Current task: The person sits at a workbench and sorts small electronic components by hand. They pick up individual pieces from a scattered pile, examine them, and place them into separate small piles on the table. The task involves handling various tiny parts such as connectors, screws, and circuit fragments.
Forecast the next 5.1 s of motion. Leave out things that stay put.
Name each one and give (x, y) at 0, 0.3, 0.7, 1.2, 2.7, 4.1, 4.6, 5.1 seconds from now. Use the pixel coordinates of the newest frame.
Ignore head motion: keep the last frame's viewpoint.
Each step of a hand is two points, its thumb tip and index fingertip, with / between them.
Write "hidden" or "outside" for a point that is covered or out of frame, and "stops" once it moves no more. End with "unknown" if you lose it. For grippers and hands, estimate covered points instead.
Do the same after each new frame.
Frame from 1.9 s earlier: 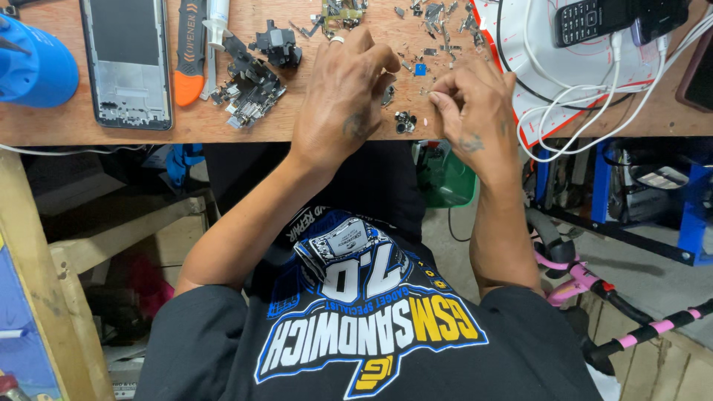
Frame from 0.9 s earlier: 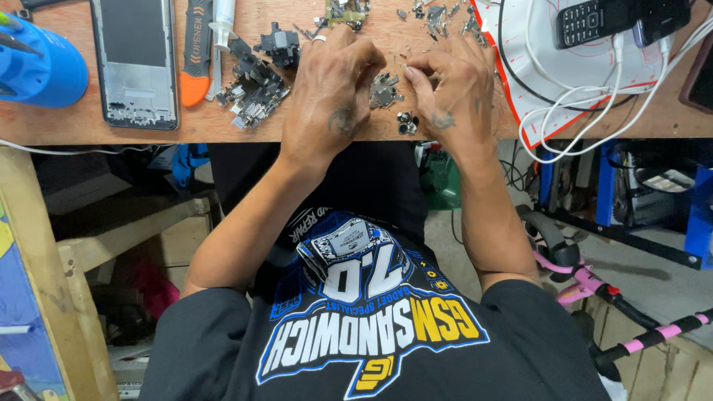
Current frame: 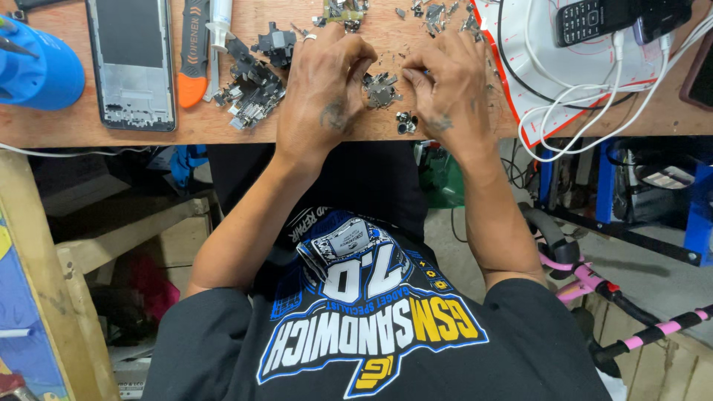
small thin metal shield piece: (401, 69) (397, 73) (391, 80) hidden hidden hidden hidden hidden
left hand: (368, 59)/(368, 54) (368, 62)/(367, 55) (372, 61)/(368, 54) (380, 71)/(376, 60) (380, 60)/(379, 50) (385, 23)/(381, 24) (385, 25)/(381, 24) (396, 15)/(389, 15)
right hand: (406, 71)/(411, 71) (411, 68)/(419, 65) (407, 81)/(408, 73) (438, 74)/(437, 61) (398, 56)/(404, 56) (436, 22)/(442, 5) (438, 19)/(451, 3) (456, 10)/outside

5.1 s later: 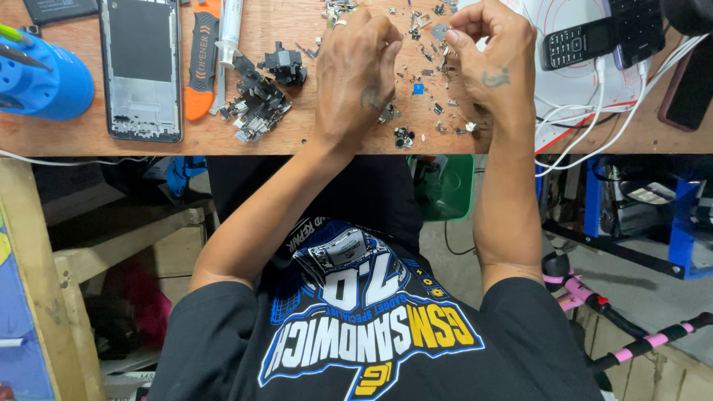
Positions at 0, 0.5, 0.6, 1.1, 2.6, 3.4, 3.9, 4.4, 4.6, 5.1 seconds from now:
small gray square plate: (440, 32) (417, 61) (404, 79) (387, 96) hidden hidden hidden hidden hidden hidden
white and silver component: (470, 127) (470, 127) (470, 127) (470, 127) (470, 127) (470, 127) (489, 121) (531, 134) (559, 155) (604, 172)
left hand: (399, 41)/(392, 41) (412, 64)/(410, 61) (399, 69)/(397, 68) (379, 81)/(378, 74) (382, 118)/(395, 95) (396, 110)/(406, 80) (426, 106)/(431, 94) (464, 130)/(467, 124) (464, 129)/(469, 123) (507, 161)/(504, 147)
right hand: (455, 36)/(458, 24) (420, 68)/(426, 59) (412, 80)/(415, 70) (398, 100)/(393, 89) (466, 107)/(467, 95) (496, 104)/(498, 88) (478, 124)/(484, 118) (513, 128)/(511, 132) (530, 146)/(528, 147) (524, 153)/(518, 156)

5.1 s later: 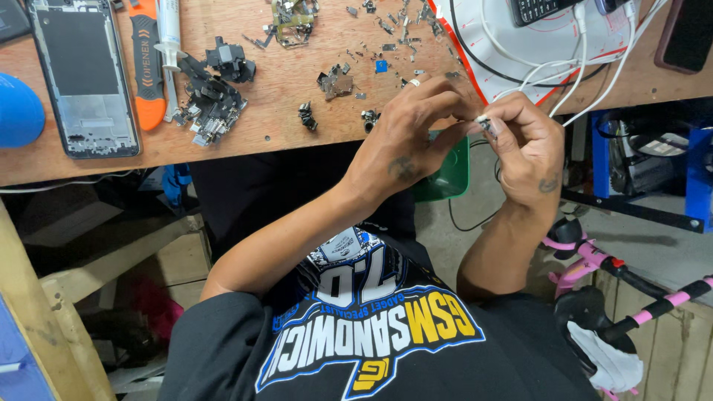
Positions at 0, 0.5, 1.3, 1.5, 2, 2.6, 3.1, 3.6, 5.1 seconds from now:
white and silver component: (486, 124) (470, 102) (468, 101) (461, 109) hidden hidden hidden hidden hidden
tiny silver connector fragment: hidden hidden (395, 70) (354, 67) hidden hidden hidden hidden hidden
small black and silver connector: hidden hidden hidden hidden hidden hidden hidden (463, 63) (429, 34)
left hand: (468, 131)/(463, 117) (462, 116)/(454, 104) (388, 75)/(384, 78) (357, 72)/(345, 79) (362, 114)/(363, 110) (373, 114)/(371, 111) (410, 111)/(414, 104) (417, 112)/(424, 96) (387, 68)/(387, 67)
right hand: (492, 121)/(487, 125) (481, 103)/(479, 111) (478, 99)/(474, 107) (472, 105)/(471, 108) (460, 110)/(470, 110) (473, 164)/(475, 153) (474, 129)/(480, 115) (464, 72)/(472, 71) (433, 44)/(438, 40)

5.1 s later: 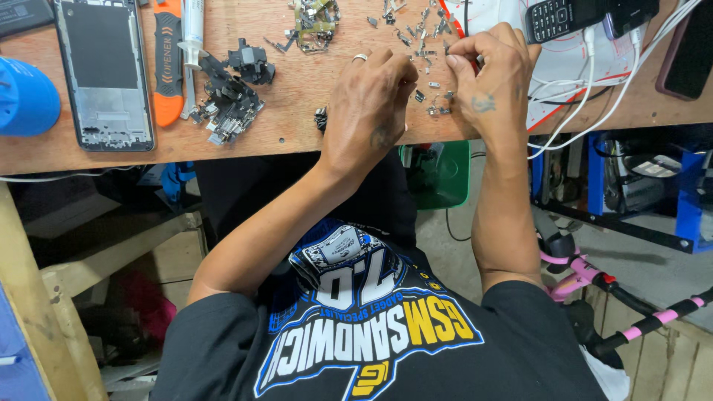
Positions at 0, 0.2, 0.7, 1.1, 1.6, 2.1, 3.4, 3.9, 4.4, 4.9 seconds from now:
small black and silver connector: (448, 49) (454, 56) (458, 59) (462, 62) (447, 80) (448, 96) (465, 118) hidden hidden hidden
left hand: (408, 82)/(408, 81) (405, 79)/(406, 79) (405, 81)/(407, 79) (419, 74)/(419, 70) (441, 82)/(436, 79) (441, 88)/(422, 96) (443, 115)/(449, 113) (444, 125)/(452, 117) (453, 146)/(454, 140) (443, 135)/(444, 128)
right hand: (451, 59)/(456, 56) (463, 56)/(462, 49) (450, 62)/(457, 54) (468, 52)/(471, 51) (453, 76)/(455, 74) (447, 104)/(457, 84) (478, 118)/(479, 112) (521, 173)/(524, 165) (512, 164)/(514, 155) outside

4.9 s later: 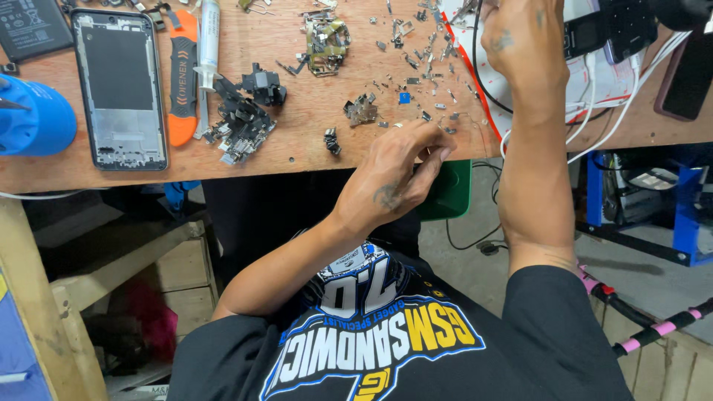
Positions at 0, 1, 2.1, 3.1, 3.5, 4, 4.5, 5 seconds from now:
small flex cable strip: hidden (477, 87) (388, 109) (396, 3) (333, 31) hidden hidden hidden
left hand: (444, 153)/(445, 147) (441, 115)/(433, 91) (377, 116)/(379, 118) (328, 109)/(326, 103) (329, 109)/(326, 101) (329, 113)/(327, 106) (325, 109)/(322, 107) (324, 109)/(321, 104)
right hand: (503, 12)/(496, 5) (484, 78)/(496, 69) (399, 112)/(405, 102) (403, 8)/(404, 5) (348, 28)/(343, 20) (409, 9)/outside (484, 22)/(482, 7) (473, 23)/(477, 10)

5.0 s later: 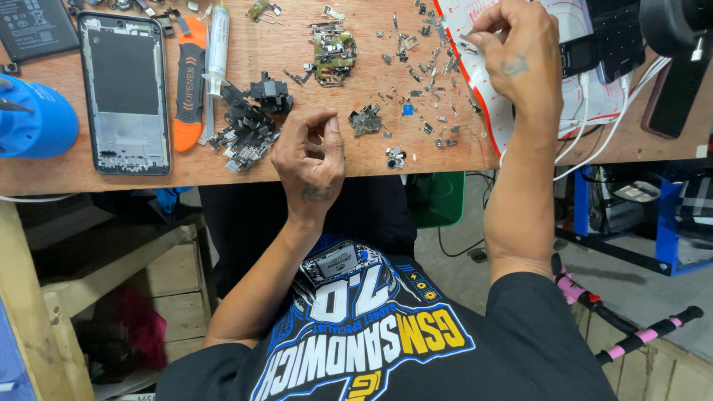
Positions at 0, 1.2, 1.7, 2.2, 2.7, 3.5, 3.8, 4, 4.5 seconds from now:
small silver metal plate: (468, 36) (397, 126) (385, 117) (374, 121) hidden hidden hidden hidden hidden
thin metal strip: hidden hidden hidden hidden hidden (457, 46) (445, 77) (424, 94) (407, 129)
left hand: (334, 118)/(332, 113) (390, 141)/(388, 131) (376, 133)/(371, 129) (361, 126)/(357, 119) (366, 111)/(363, 105) (365, 116)/(361, 109) (386, 103)/(384, 92) (408, 101)/(401, 93) (392, 120)/(388, 126)
right hand: (477, 41)/(481, 29) (403, 136)/(411, 130) (396, 121)/(404, 99) (391, 125)/(391, 116) (454, 69)/(454, 56) (472, 55)/(474, 51) (456, 79)/(459, 80) (444, 102)/(449, 104) (423, 138)/(424, 126)

